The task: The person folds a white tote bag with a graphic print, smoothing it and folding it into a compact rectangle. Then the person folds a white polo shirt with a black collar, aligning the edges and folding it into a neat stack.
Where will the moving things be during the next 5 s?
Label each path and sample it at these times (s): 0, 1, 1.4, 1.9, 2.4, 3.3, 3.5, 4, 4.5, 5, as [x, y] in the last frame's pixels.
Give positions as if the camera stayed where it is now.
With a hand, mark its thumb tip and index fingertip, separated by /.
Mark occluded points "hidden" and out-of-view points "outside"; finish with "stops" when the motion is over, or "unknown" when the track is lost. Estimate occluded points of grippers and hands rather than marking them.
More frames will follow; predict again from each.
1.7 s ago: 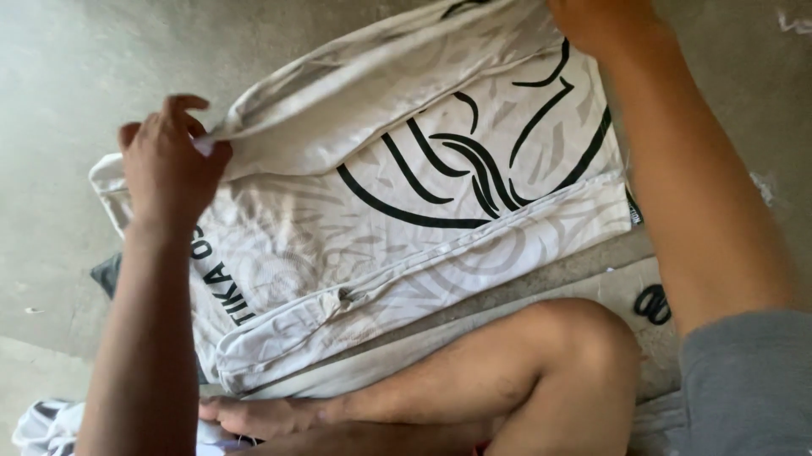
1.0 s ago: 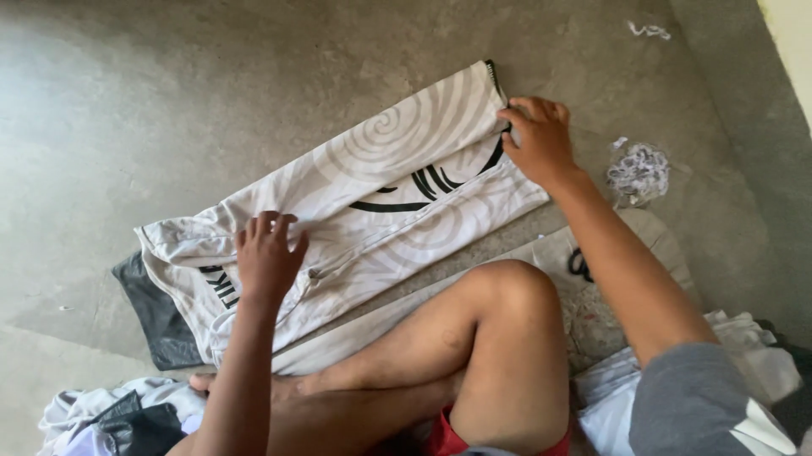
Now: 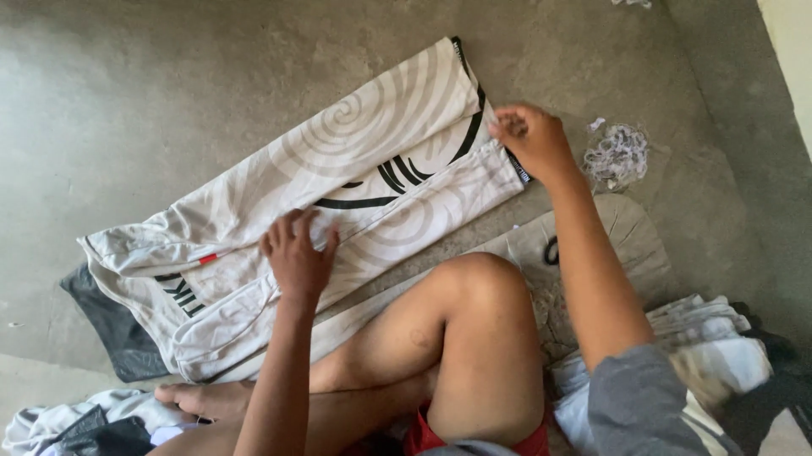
white patterned shirt with black collar: [304, 213] [307, 216] [302, 213] [309, 203] [314, 201] [310, 206] [305, 213] [311, 213] [315, 200] [324, 202]
left hand: [334, 230]/[314, 216] [355, 212]/[337, 186] [352, 200]/[331, 176] [351, 200]/[334, 176] [387, 211]/[378, 214] [385, 206]/[371, 187] stops
right hand: [490, 130]/[497, 116] [475, 125]/[473, 101] [469, 119]/[466, 109] [490, 148]/[499, 136] [501, 149]/[504, 146] [496, 112]/[503, 110] [551, 91]/[552, 89] [413, 166]/[407, 128] [493, 91]/[516, 50] [463, 107]/[474, 65]

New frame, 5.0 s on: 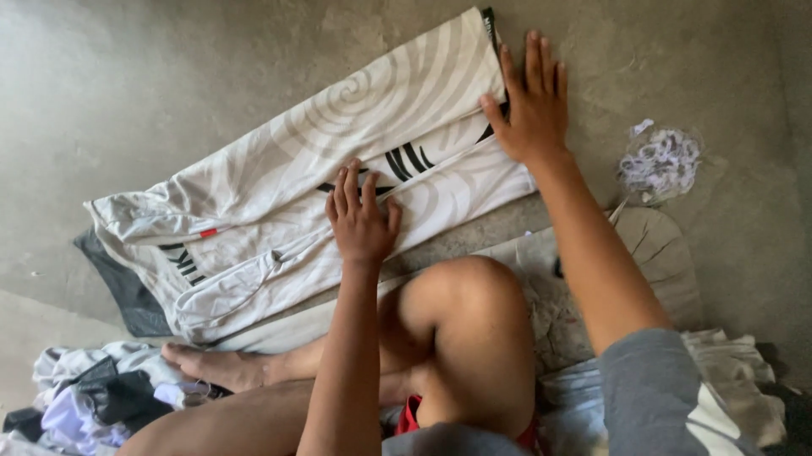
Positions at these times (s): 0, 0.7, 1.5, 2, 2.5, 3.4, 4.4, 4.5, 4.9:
white patterned shirt with black collar: [320, 190] [309, 188] [304, 188] [308, 187] [308, 194] [316, 201] [319, 190] stops
left hand: [390, 200]/[376, 175] [388, 200]/[373, 174] [382, 191]/[374, 191] [375, 191]/[366, 163] [377, 193]/[366, 164] [478, 147]/[456, 108] [484, 141]/[463, 100] stops
right hand: [482, 97]/[503, 46] [492, 83]/[505, 46] [517, 120]/[522, 120] [509, 117]/[523, 91] [517, 118]/[533, 87] [510, 128]/[531, 90] [506, 128]/[533, 80] [504, 128]/[520, 101] [489, 120]/[506, 59]

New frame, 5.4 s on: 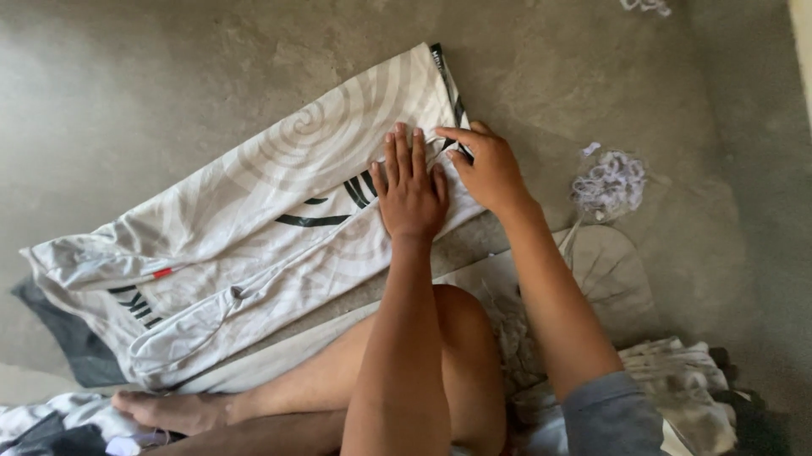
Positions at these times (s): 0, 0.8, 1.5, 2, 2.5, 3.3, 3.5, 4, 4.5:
white patterned shirt with black collar: [269, 225] [217, 291] [207, 278] [204, 278] [205, 283] [213, 281] [207, 282] [210, 274] [206, 274]
left hand: [438, 169]/[416, 131] [337, 189]/[362, 180] [326, 279]/[327, 279] [339, 299]/[334, 303] [345, 319]/[338, 323] [341, 313]/[345, 313] [346, 316]/[347, 315] [318, 321]/[320, 319] [234, 196]/[236, 185]
right hand: [448, 154]/[433, 131] [362, 241]/[341, 216] [354, 202]/[373, 167] [333, 198]/[359, 199] [362, 215]/[376, 204] [397, 252]/[416, 225] [393, 263]/[418, 226] [400, 247]/[413, 208] [338, 146]/[333, 117]

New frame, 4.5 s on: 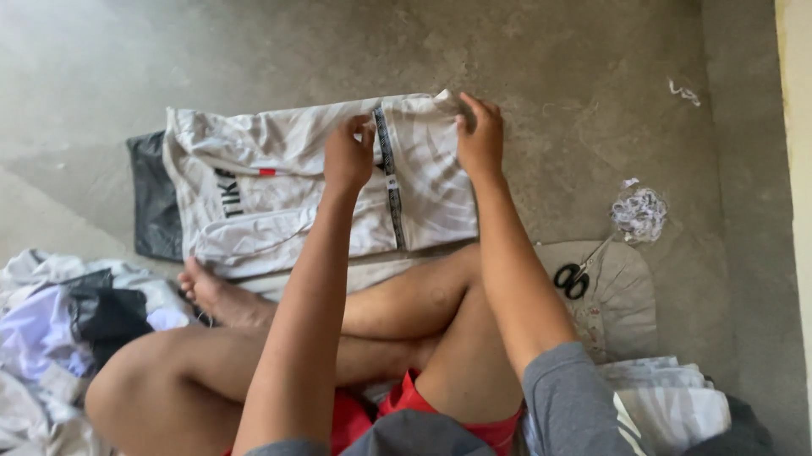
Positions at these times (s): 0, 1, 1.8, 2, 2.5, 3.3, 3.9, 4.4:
left hand: [369, 124]/[367, 120] [415, 87]/[409, 97] [421, 86]/[415, 92] [425, 89]/[415, 85] [445, 150]/[436, 114] [424, 198]/[411, 157] [413, 168]/[414, 147] [419, 165]/[425, 145]
right hand: [460, 115]/[465, 92] [451, 109]/[453, 94] [447, 107]/[458, 86] [429, 121]/[449, 91] [443, 124]/[456, 108] [433, 184]/[445, 169] [454, 140]/[420, 164] [441, 140]/[436, 152]

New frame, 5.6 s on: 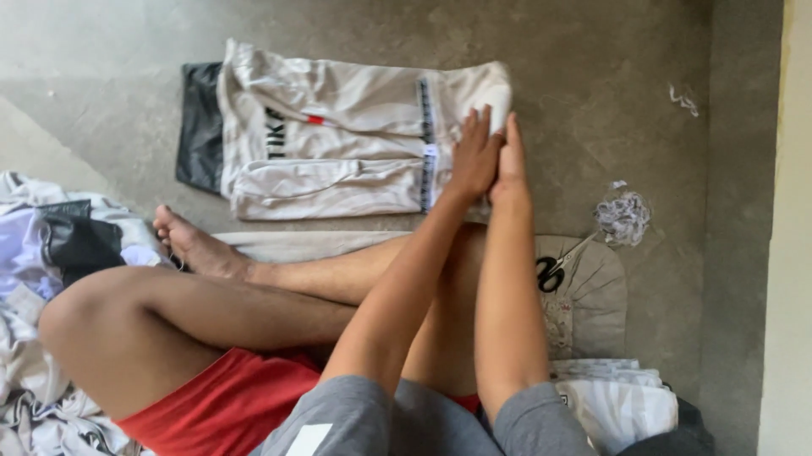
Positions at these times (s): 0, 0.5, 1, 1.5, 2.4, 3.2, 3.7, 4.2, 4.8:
white patterned shirt with black collar: [349, 139] [336, 128] [323, 128] [328, 118] [314, 119] [303, 121] [303, 121] [303, 121] [316, 118]
left hand: [501, 133]/[487, 106] [432, 105]/[432, 65] [257, 136]/[240, 142] [263, 159]/[251, 162] [258, 173]/[252, 168] [352, 107]/[359, 106] [634, 197]/[611, 184] [585, 218]/[588, 208] [284, 194]/[262, 207]
right hand: [469, 109]/[473, 113] [393, 95]/[410, 89] [330, 120]/[350, 101] [391, 167]/[398, 166] [385, 170]/[398, 158] [361, 102]/[367, 103] [609, 189]/[614, 183] [601, 193]/[591, 191] [388, 176]/[411, 157]

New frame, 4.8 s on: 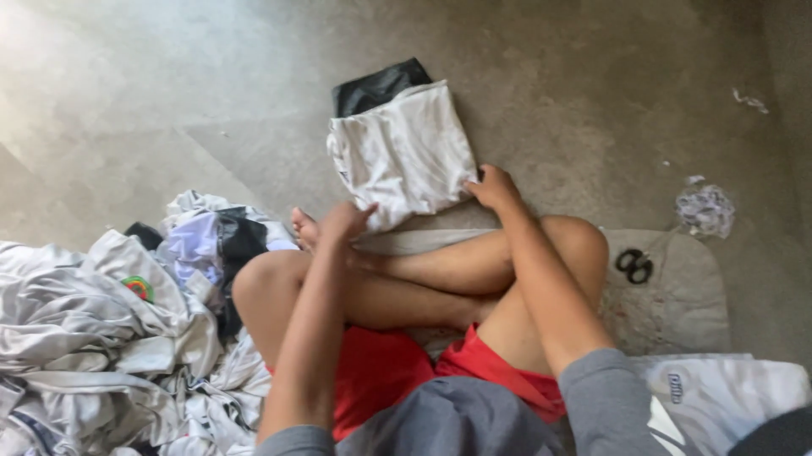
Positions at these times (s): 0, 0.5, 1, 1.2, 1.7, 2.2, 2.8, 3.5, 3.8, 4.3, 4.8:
white patterned shirt with black collar: [400, 146] [425, 154] [421, 149] [423, 144] [413, 124] [406, 112] [404, 104] stops
left hand: [378, 204]/[356, 219] [380, 206]/[366, 206] [357, 129]/[351, 127] [365, 112]/[353, 113] [351, 97]/[349, 100] [338, 97]/[332, 95] [351, 100]/[332, 101] [356, 120]/[352, 133] [368, 158]/[355, 167] [362, 164]/[358, 168] [368, 141]/[350, 149]
right hand: [465, 183]/[481, 169] [478, 206]/[494, 200] [479, 121]/[490, 115] [473, 113]/[486, 107] [464, 105]/[470, 100] [473, 80]/[474, 75] [467, 96]/[479, 82] [469, 104]/[477, 100] [459, 130]/[470, 132] [467, 137]/[476, 133] [459, 116]/[482, 122]

